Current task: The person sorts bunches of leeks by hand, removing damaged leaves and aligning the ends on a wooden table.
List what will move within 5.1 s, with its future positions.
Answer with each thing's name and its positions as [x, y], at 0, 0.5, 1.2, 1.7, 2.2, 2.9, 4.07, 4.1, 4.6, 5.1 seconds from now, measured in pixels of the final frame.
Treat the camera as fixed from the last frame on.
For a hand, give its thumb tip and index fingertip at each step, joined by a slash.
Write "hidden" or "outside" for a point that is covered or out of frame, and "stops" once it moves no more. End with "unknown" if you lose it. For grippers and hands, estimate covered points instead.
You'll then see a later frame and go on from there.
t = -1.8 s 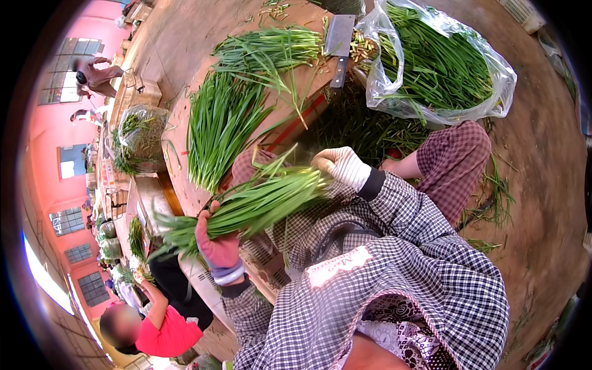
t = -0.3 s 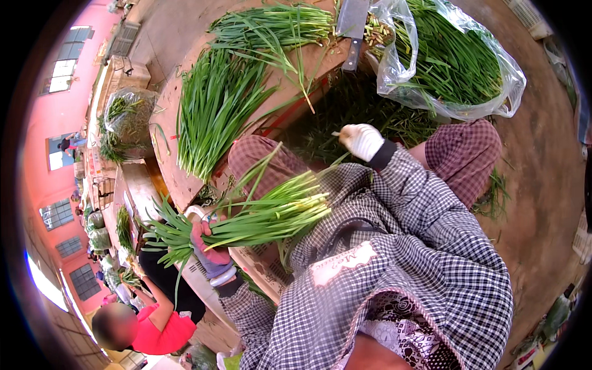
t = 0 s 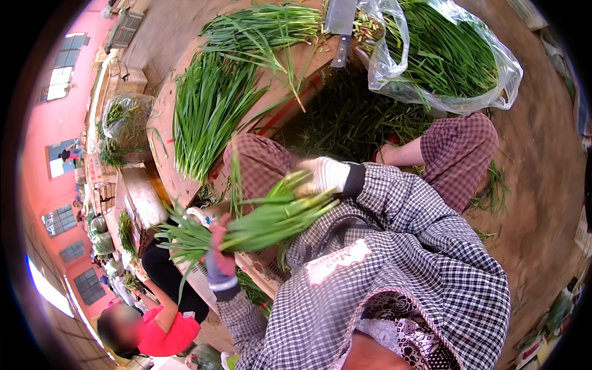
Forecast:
bunch of leeks with peeled pale stems: [259, 227] [239, 207] [237, 183] [242, 179] [245, 171] [246, 172] [246, 176] [247, 175] [251, 179] [241, 185]
left hand: [220, 233]/[223, 225] [208, 234]/[201, 223] [207, 207]/[206, 197] [212, 201]/[215, 189] [213, 191]/[219, 178] [216, 192]/[225, 181] [214, 196]/[213, 187] [214, 195]/[213, 186] [217, 194]/[217, 185] [205, 204]/[205, 197]
right hand: [300, 190]/[299, 172] [341, 128]/[345, 110] [288, 169]/[286, 156] [339, 136]/[339, 133] [292, 153]/[295, 144] [319, 156]/[317, 154] [368, 114]/[374, 103] [362, 120]/[368, 104] [318, 160]/[316, 153] [367, 124]/[373, 119]

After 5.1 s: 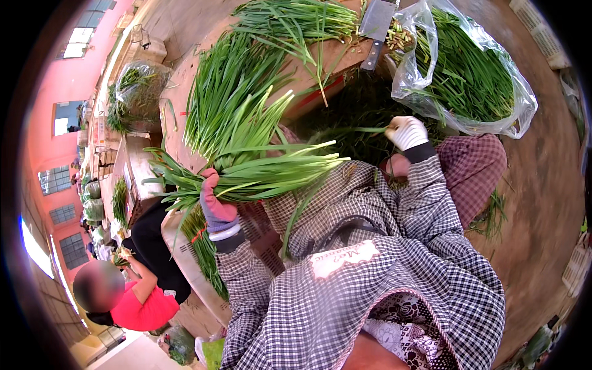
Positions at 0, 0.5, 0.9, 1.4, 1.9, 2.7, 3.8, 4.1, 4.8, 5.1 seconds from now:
bunch of leeks with peeled pale stems: [252, 166] [259, 168] [271, 166] [272, 161] [268, 162] [273, 158] [274, 162] [274, 162] [275, 156] [276, 155]
left hand: [212, 179]/[213, 172] [212, 172]/[212, 156] [241, 182]/[237, 174] [239, 172]/[239, 168] [238, 178]/[235, 171] [236, 178]/[238, 172] [239, 178]/[239, 171] [236, 174]/[236, 169] [238, 171]/[235, 161] [242, 172]/[238, 162]
right hand: [386, 130]/[392, 126] [328, 174]/[323, 164] [344, 125]/[342, 122] [346, 156]/[348, 153] [308, 155]/[326, 152] [365, 131]/[368, 136] [355, 156]/[347, 136] [356, 169]/[346, 157] [345, 164]/[340, 156] [352, 139]/[349, 135]

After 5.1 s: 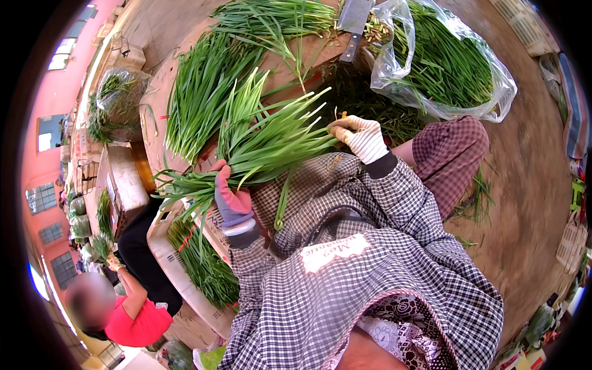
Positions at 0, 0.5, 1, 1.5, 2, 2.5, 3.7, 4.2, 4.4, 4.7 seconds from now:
bunch of leeks with peeled pale stems: [259, 150] [258, 149] [254, 146] [258, 148] [254, 153] [249, 185] [241, 181] [245, 185] [240, 184] [217, 189]
left hand: [225, 170]/[220, 160] [221, 171]/[219, 160] [219, 172]/[219, 161] [222, 172]/[219, 164] [216, 178]/[213, 170] [213, 201]/[212, 192] [210, 197]/[206, 187] [208, 200]/[203, 190] [201, 199]/[200, 190] [197, 193]/[197, 182]
right hand: [335, 129]/[331, 126] [384, 128]/[386, 125] [304, 144]/[303, 129] [348, 137]/[343, 135] [381, 129]/[389, 116] [361, 126]/[370, 124] [283, 134]/[281, 122] [344, 108]/[351, 111] [335, 112]/[345, 106] [222, 148]/[222, 129]

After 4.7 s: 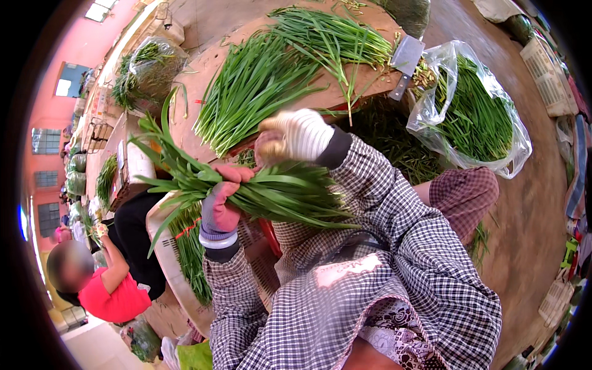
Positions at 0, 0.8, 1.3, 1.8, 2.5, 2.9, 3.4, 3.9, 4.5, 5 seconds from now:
bunch of leeks with peeled pale stems: [254, 190] [369, 91] [325, 91] [320, 104] [327, 95] [321, 101] [327, 102] [327, 100] [330, 98] [328, 91]
left hand: [232, 189]/[235, 178] [239, 123]/[240, 82] [346, 156]/[353, 147] [338, 150]/[352, 147] [354, 150]/[357, 147] [333, 139]/[351, 139] [336, 137]/[356, 139] [325, 133]/[358, 134] [354, 147]/[361, 141] [357, 155]/[356, 151]
right hand: [265, 151]/[268, 132] [356, 104]/[353, 98] [335, 88]/[334, 85] [346, 143]/[350, 133] [328, 136]/[334, 126] [332, 138]/[336, 137] [412, 112]/[409, 105] [336, 182]/[339, 185] [349, 168]/[354, 169] [337, 148]/[353, 138]

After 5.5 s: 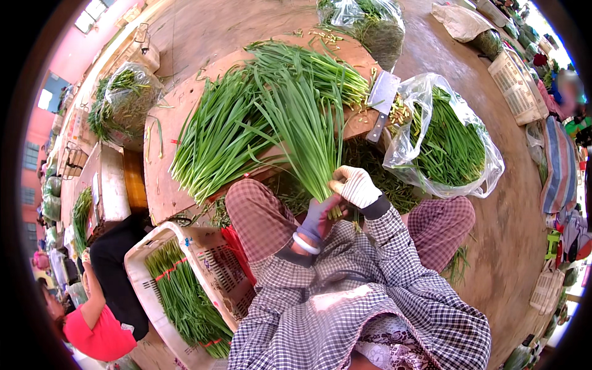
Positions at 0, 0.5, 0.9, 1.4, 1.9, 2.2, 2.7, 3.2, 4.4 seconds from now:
bunch of leeks with peeled pale stems: [310, 143] [314, 144] [313, 138] [313, 137] [315, 136] [315, 137] [322, 140] [322, 149] [323, 149]
left hand: [336, 194]/[340, 192] [347, 197]/[343, 194] [348, 200]/[344, 191] [348, 200]/[345, 192] [349, 201]/[346, 193] [349, 202]/[346, 194] [347, 200]/[346, 195] [350, 204]/[346, 201] [349, 202]/[348, 202]
right hand: [332, 182]/[336, 179] [318, 151]/[318, 131] [322, 127]/[325, 127] [334, 107]/[328, 103] [334, 107]/[336, 103] [340, 105]/[335, 102] [369, 89]/[366, 87] [293, 116]/[301, 108] [295, 116]/[297, 107]

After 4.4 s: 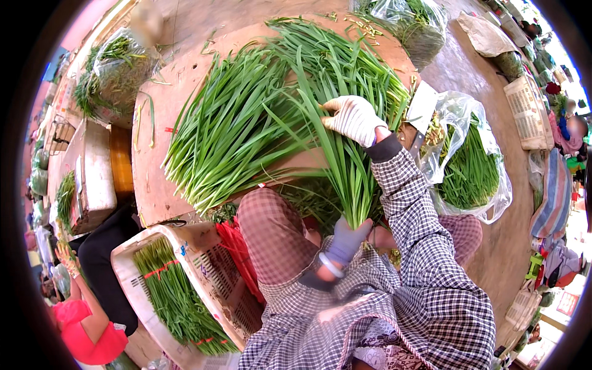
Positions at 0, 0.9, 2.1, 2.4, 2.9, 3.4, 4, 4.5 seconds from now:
bunch of leeks with peeled pale stems: [344, 155] [356, 147] [238, 123] [236, 122] [247, 116] stops
bunch of unpeeled green leeks: [353, 67] [353, 67] [353, 67] [353, 67] [352, 70] [343, 73] [329, 78] [338, 85]
left hand: [368, 220]/[365, 219] [353, 224]/[348, 211] [186, 175]/[176, 157] [187, 182]/[173, 150] [282, 178]/[268, 134] [350, 105]/[352, 107] [350, 101]/[353, 106] [352, 105]/[358, 111]
right hand: [324, 119]/[325, 107] [431, 142]/[431, 143] [371, 168]/[372, 162] [347, 157]/[347, 148] [398, 91]/[407, 80] [364, 100]/[378, 90] [354, 125]/[356, 114] [371, 120]/[368, 131]

